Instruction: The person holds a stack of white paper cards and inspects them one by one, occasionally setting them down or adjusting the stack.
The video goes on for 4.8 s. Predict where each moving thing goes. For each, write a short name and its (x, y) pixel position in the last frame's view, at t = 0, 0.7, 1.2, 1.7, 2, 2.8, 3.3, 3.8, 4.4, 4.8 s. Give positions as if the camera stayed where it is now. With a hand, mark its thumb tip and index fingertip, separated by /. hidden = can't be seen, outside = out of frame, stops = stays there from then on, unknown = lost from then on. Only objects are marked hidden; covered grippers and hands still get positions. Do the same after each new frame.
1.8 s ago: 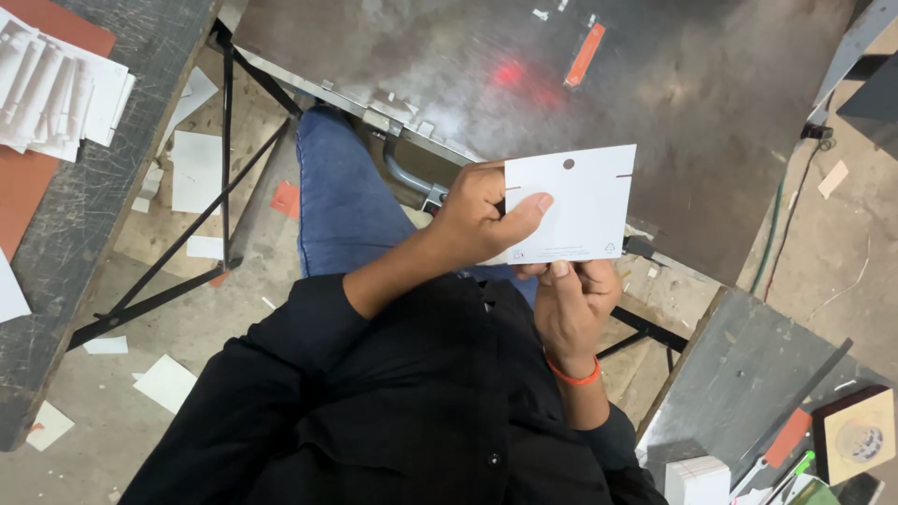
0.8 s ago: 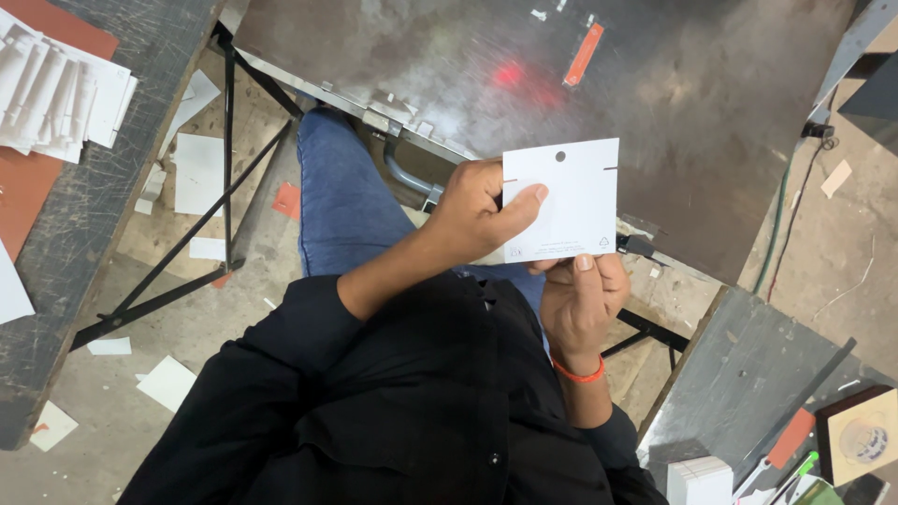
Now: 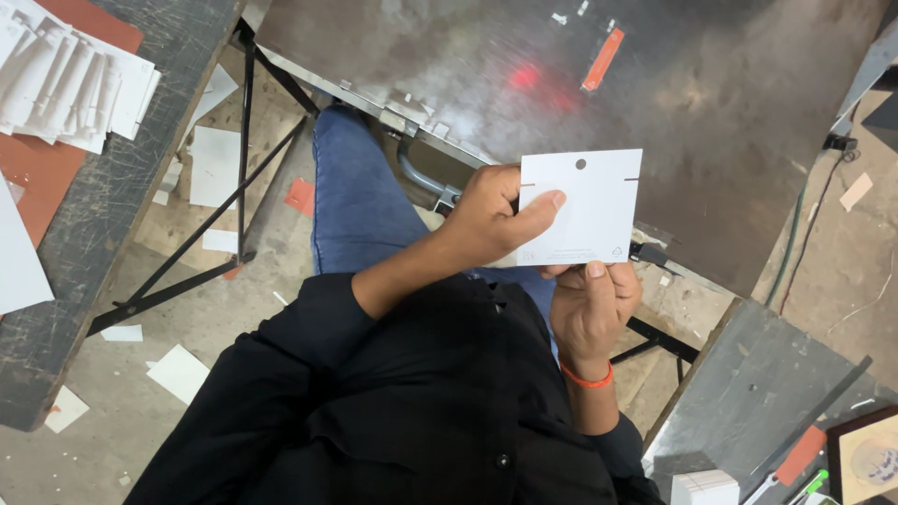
stack of white paper cards: (578, 209) (576, 211) (572, 211) (571, 209) (568, 206) (567, 207) (550, 218) (537, 241) (537, 251) (538, 251)
left hand: (556, 200)/(563, 201) (554, 206)/(559, 200) (548, 209)/(554, 199) (548, 207)/(555, 201) (548, 206)/(554, 199) (548, 213)/(553, 205) (528, 220)/(540, 215) (521, 259)/(527, 248) (524, 274)/(531, 263) (523, 272)/(531, 259)
right hand: (596, 261)/(572, 250) (602, 259)/(581, 248) (604, 261)/(585, 246) (604, 255)/(584, 240) (606, 249)/(586, 238) (606, 250)/(588, 243) (614, 263)/(596, 254) (614, 261)/(595, 258) (601, 250)/(588, 260) (625, 254)/(599, 264)

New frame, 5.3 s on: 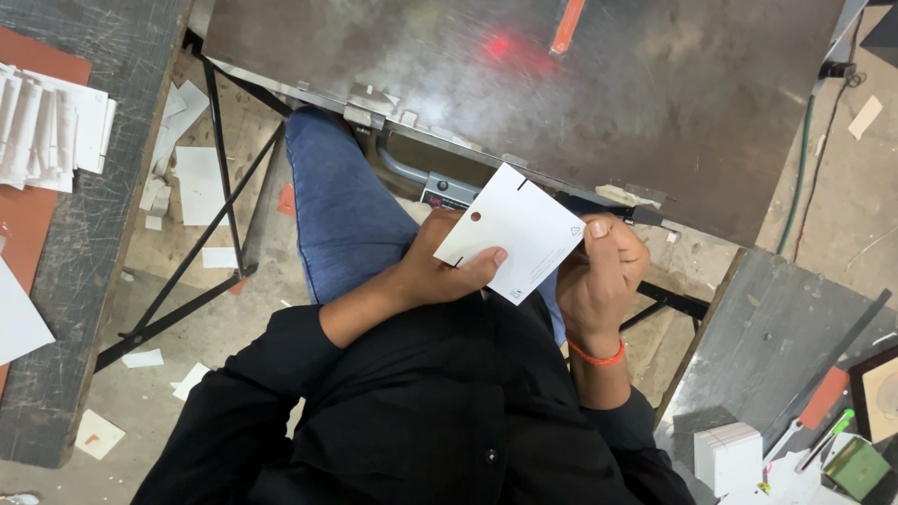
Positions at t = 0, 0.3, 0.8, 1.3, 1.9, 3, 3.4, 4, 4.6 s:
stack of white paper cards: (511, 233) (513, 229) (514, 222) (517, 201) (604, 161) (525, 153) (228, 167) (5, 152) (47, 142)
left hand: (499, 256)/(507, 243) (500, 253)/(506, 244) (501, 246)/(506, 239) (501, 225)/(511, 217) (578, 173)/(588, 181) (485, 158)/(484, 152) (147, 207)/(122, 193) outside outside
right hand: (599, 225)/(572, 236) (597, 225)/(573, 231) (577, 226)/(570, 222) (564, 224)/(554, 219) (567, 233)/(574, 211) (517, 222)/(519, 216) (468, 225)/(469, 216) (470, 233)/(470, 223) (246, 187)/(237, 179)

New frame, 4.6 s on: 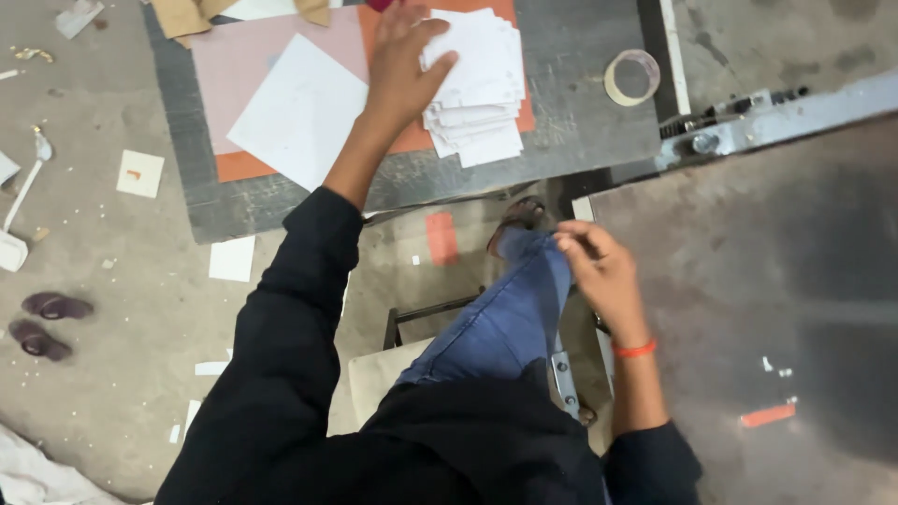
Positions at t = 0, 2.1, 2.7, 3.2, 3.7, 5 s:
stack of white paper cards: (470, 59) (470, 59) (470, 59) (470, 59) (470, 59) (629, 352)
left hand: (445, 51)/(435, 21) (452, 93)/(478, 28) (454, 69)/(512, 12) (531, 58)/outside (403, 33)/(407, 29) (647, 369)/(660, 325)
right hand: (566, 240)/(562, 227) (544, 314)/(544, 301) (558, 318)/(563, 306) (556, 309)/(557, 295) (578, 99)/(578, 113) (671, 388)/(674, 362)

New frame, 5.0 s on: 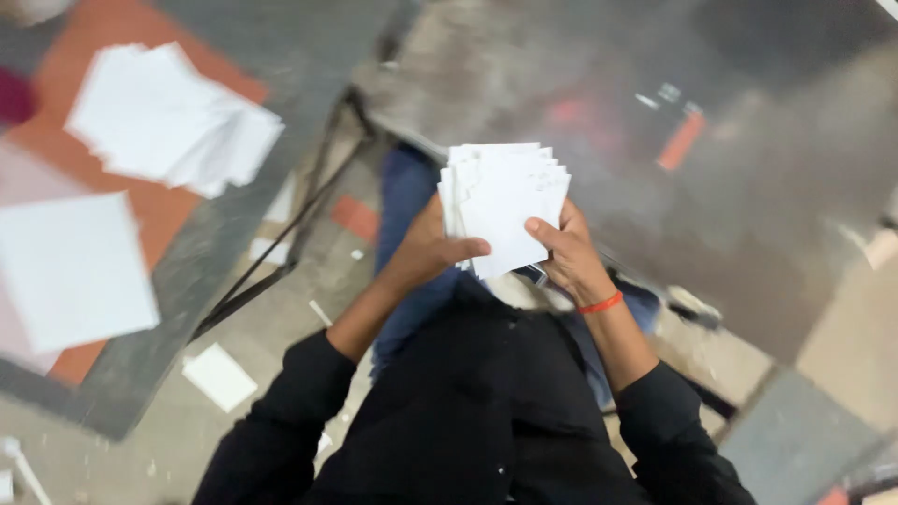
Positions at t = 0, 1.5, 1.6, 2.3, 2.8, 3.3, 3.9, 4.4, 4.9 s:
stack of white paper cards: (504, 206) (645, 183) (645, 192) (668, 183) (657, 198) (662, 191) (675, 198) (572, 200) (96, 235)
left hand: (482, 241)/(473, 182) (649, 225)/(665, 143) (644, 224)/(661, 143) (653, 219)/(658, 131) (645, 226)/(668, 161) (655, 184)/(654, 147) (648, 214)/(660, 156) (549, 223)/(538, 180) (81, 250)/(107, 269)
right hand: (525, 224)/(519, 192) (646, 210)/(721, 148) (632, 217)/(702, 156) (747, 219)/(715, 166) (656, 226)/(689, 195) (712, 205)/(700, 181) (661, 221)/(694, 200) (607, 228)/(617, 201) (577, 195)/(571, 186)

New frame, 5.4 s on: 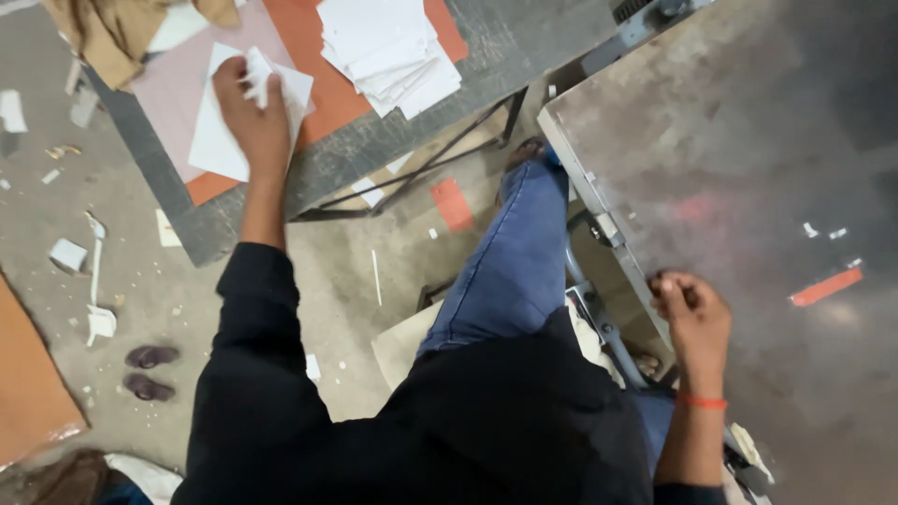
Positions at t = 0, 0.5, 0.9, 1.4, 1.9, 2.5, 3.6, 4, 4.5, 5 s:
stack of white paper cards: (272, 95) (299, 66) stops
stack of white paper cards: (376, 34) (376, 34) (351, 31) (367, 40) (791, 322) (729, 314) (765, 329) (756, 317) (758, 302) (761, 314)
left hand: (280, 79)/(243, 60) (320, 22)/outside (326, 32)/(275, 1) (311, 50)/(280, 12) (547, 131)/(563, 109) (725, 341)/(777, 264) (737, 338)/(791, 281) (739, 344)/(794, 292) (741, 323)/(792, 277) (752, 332)/(791, 302)
right hand: (669, 278)/(667, 272) (476, 63)/(478, 57) unknown

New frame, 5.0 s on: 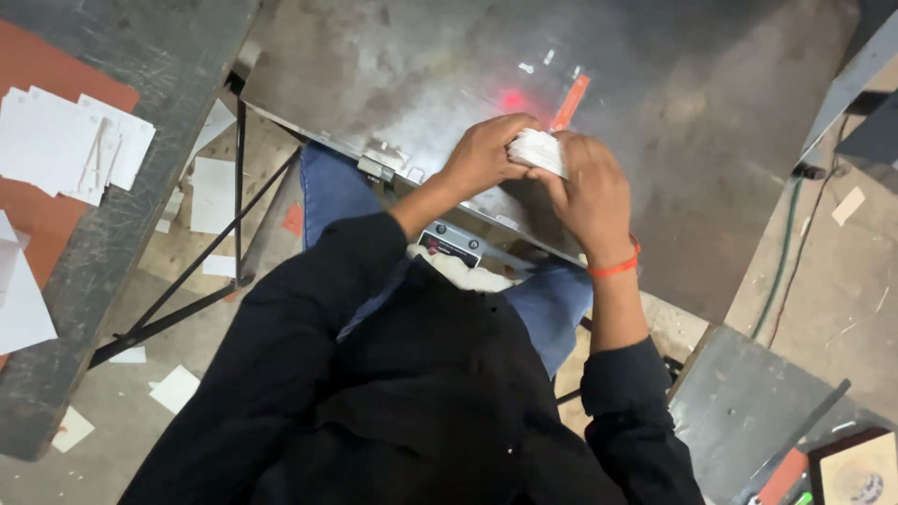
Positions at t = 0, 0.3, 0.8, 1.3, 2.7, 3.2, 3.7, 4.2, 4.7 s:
stack of white paper cards: (542, 151) (533, 174) (553, 183) (560, 180) (564, 174) (560, 175) (298, 218) outside outside
left hand: (534, 175)/(537, 131) (522, 200)/(525, 146) (545, 232)/(521, 123) (537, 194)/(542, 140) (531, 191)/(525, 138) (528, 184)/(525, 142) (260, 246)/(260, 234) outside (50, 219)/(22, 208)
right hand: (528, 174)/(557, 138) (499, 194)/(564, 129) (598, 199)/(591, 154) (560, 195)/(580, 164) (558, 202)/(591, 175) (572, 199)/(583, 189) (445, 211)/(437, 195) (453, 186)/(448, 179) (453, 181)/(450, 176)

